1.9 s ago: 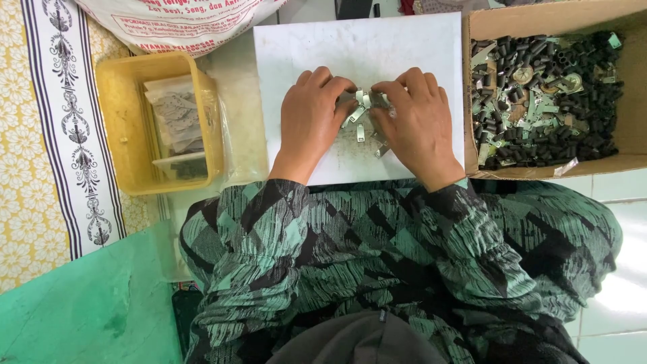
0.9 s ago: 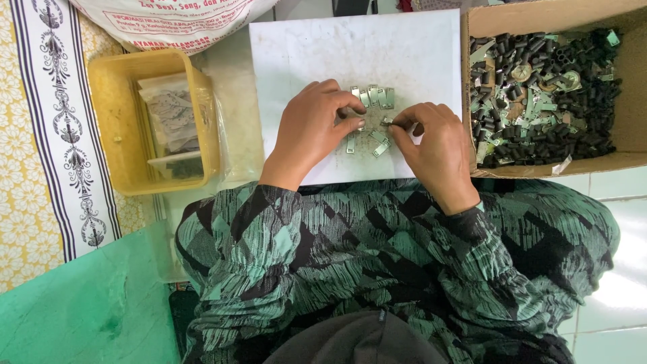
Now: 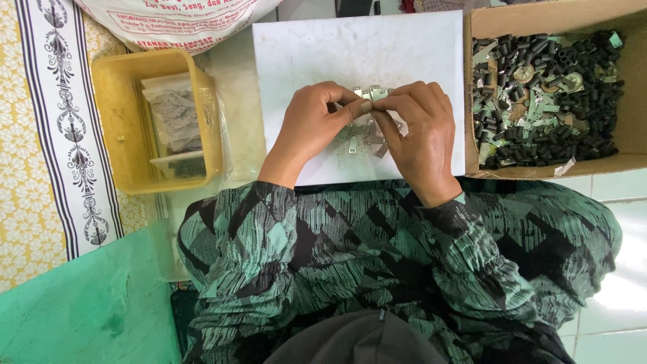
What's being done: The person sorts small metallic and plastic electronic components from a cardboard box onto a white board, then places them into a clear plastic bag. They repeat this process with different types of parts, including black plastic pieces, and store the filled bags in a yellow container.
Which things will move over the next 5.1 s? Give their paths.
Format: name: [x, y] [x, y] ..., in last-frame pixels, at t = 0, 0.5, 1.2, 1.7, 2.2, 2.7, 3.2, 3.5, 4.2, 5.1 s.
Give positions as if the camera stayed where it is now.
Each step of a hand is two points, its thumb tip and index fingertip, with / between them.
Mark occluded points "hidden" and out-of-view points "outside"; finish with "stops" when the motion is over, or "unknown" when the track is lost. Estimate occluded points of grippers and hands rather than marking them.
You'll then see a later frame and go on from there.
small silver metal clip: [369, 104] [365, 98] [346, 98] [345, 89] [349, 92] stops
small silver metal clip: hidden hidden [358, 127] [358, 127] [358, 127] [357, 128] [357, 129] [357, 128] [357, 112] [358, 113]
left hand: [372, 100]/[365, 105] [364, 100]/[363, 101] [338, 87]/[336, 94] [341, 94]/[341, 78] [350, 97]/[347, 82] [342, 93]/[340, 83] [345, 101]/[340, 96] [344, 103]/[343, 101] [344, 103]/[343, 101] [343, 98]/[340, 95]
right hand: [375, 103]/[377, 106] [376, 109]/[372, 99] [375, 133]/[374, 110] [374, 134]/[377, 111] [372, 113]/[377, 108] [351, 114]/[352, 114] [365, 134]/[368, 124] [364, 131]/[371, 130] [364, 115]/[373, 117] [338, 148]/[348, 127]

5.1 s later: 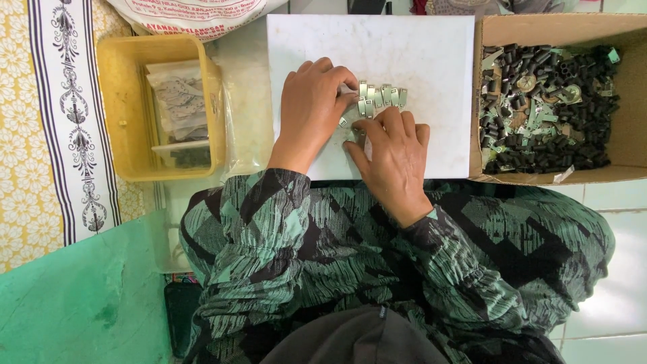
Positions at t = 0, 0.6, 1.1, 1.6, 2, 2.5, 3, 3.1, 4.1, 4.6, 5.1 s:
small silver metal clip: hidden [389, 137] [378, 143] [384, 108] [379, 110] stops
small silver metal clip: hidden [404, 124] [404, 124] [405, 121] [405, 119] [405, 116] [402, 123] [403, 123] [391, 112] stops
left hand: [355, 95]/[353, 91] [353, 98]/[354, 90] [354, 99]/[354, 76] [356, 104]/[356, 82] [355, 104]/[356, 83] [355, 102]/[356, 78] [385, 140]/[390, 124] [384, 141]/[389, 126] [368, 80]/[367, 85] [377, 98]/[377, 103] [350, 97]/[353, 87]
right hand: [348, 144]/[360, 124] [338, 182]/[347, 158] [377, 143]/[378, 141] [386, 104]/[389, 108] [380, 119]/[382, 119] [403, 120]/[409, 115] [409, 134]/[411, 120] [408, 133]/[411, 121] [396, 119]/[397, 106] [394, 113]/[394, 110] [415, 119]/[415, 121]

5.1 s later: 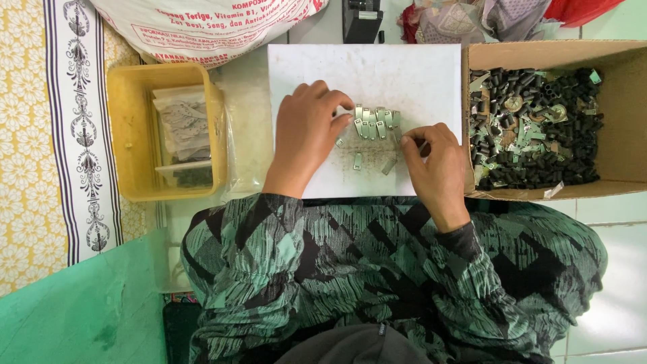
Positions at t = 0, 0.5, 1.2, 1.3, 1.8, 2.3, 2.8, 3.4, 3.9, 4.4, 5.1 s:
small silver metal clip: [357, 161] [357, 161] [357, 161] [357, 161] [357, 161] [357, 161] [357, 161] [357, 161] [357, 161] [358, 165] [350, 127]
small silver metal clip: [389, 166] [389, 166] [392, 166] [397, 157] [396, 121] [397, 129] hidden hidden hidden hidden hidden
left hand: [345, 118]/[348, 109] [326, 135]/[325, 120] [337, 139]/[335, 125] [341, 140]/[339, 128] [352, 118]/[350, 114] [351, 115]/[351, 112] [369, 124]/[366, 116] [354, 112]/[357, 101] [344, 108]/[351, 97] [341, 110]/[340, 100] [342, 109]/[344, 104]
right hand: [407, 138]/[407, 141] [394, 137]/[401, 138] [391, 167]/[398, 161] [402, 154]/[401, 154] [404, 127]/[400, 121] [397, 142]/[397, 126] [371, 137]/[378, 124] [361, 124]/[367, 123] [357, 163]/[366, 152] [362, 162]/[363, 156] [352, 125]/[355, 128]

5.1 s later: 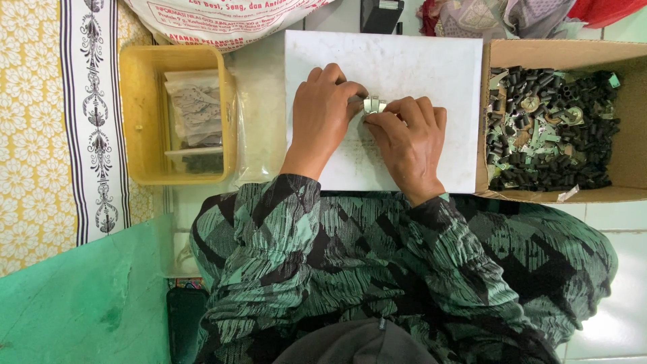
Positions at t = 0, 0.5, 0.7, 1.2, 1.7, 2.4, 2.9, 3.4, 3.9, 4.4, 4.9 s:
left hand: [359, 101]/[361, 95] [361, 106]/[361, 95] [365, 113]/[361, 94] [362, 115]/[362, 101] [362, 114]/[362, 99] [435, 155]/[435, 153] [537, 199]/[560, 180] [512, 170]/[534, 163] [502, 167]/[503, 163] [604, 173]/[607, 153] [424, 213]/[426, 196]
right hand: [369, 116]/[372, 120] [377, 136]/[385, 121] [417, 124]/[426, 108] [415, 128]/[424, 115] [414, 131]/[424, 113] [444, 184]/[436, 173] [612, 165]/[619, 156] [535, 156]/[534, 141] [533, 155]/[540, 149] outside [455, 239]/[454, 244]

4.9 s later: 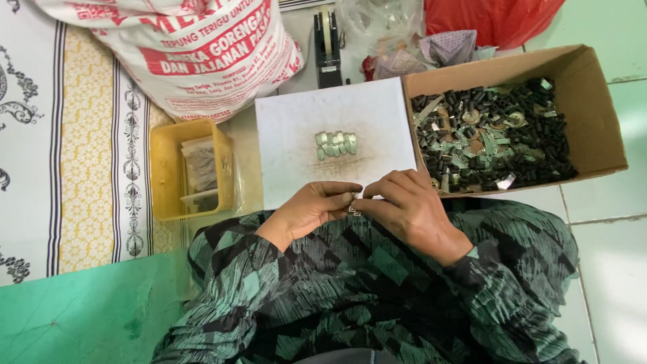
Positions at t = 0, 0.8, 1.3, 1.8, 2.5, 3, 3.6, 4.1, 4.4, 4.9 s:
left hand: [353, 197]/[360, 187] [305, 139]/[305, 133] [301, 141]/[300, 134] [304, 147]/[303, 135] [313, 152]/[305, 145] [316, 157]/[304, 132] [307, 136]/[312, 129] [305, 139]/[309, 131] [308, 145]/[311, 140] [161, 192]/[154, 175]
right hand: [360, 203]/[358, 206] [314, 155]/[310, 152] [306, 159]/[306, 157] [316, 157]/[316, 148] [350, 150]/[351, 139] [349, 149]/[351, 136] [367, 139]/[360, 129] [367, 134]/[367, 151] [368, 131]/[370, 150] [351, 138]/[352, 129]

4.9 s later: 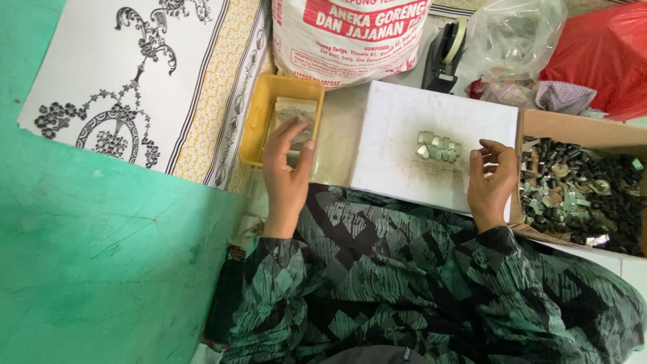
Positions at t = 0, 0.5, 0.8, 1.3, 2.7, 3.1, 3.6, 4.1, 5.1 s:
clear plastic bag: hidden hidden hidden hidden [512, 271] [511, 270] [482, 299] [504, 305] [485, 323]
left hand: [309, 139]/[306, 121] [290, 140]/[273, 117] [332, 145]/[327, 126] [325, 134]/[322, 113] [452, 281]/[448, 274] [426, 265]/[426, 256] [480, 295]/[463, 286] [506, 315]/[495, 247] [507, 308]/[496, 304]
right hand: [479, 151]/[485, 144] [346, 155]/[343, 131] [339, 165]/[333, 152] [339, 168]/[329, 155] [611, 265]/[603, 263] [614, 281]/[603, 282] [464, 325]/[486, 292] [527, 296]/[520, 296] [530, 297]/[547, 288]

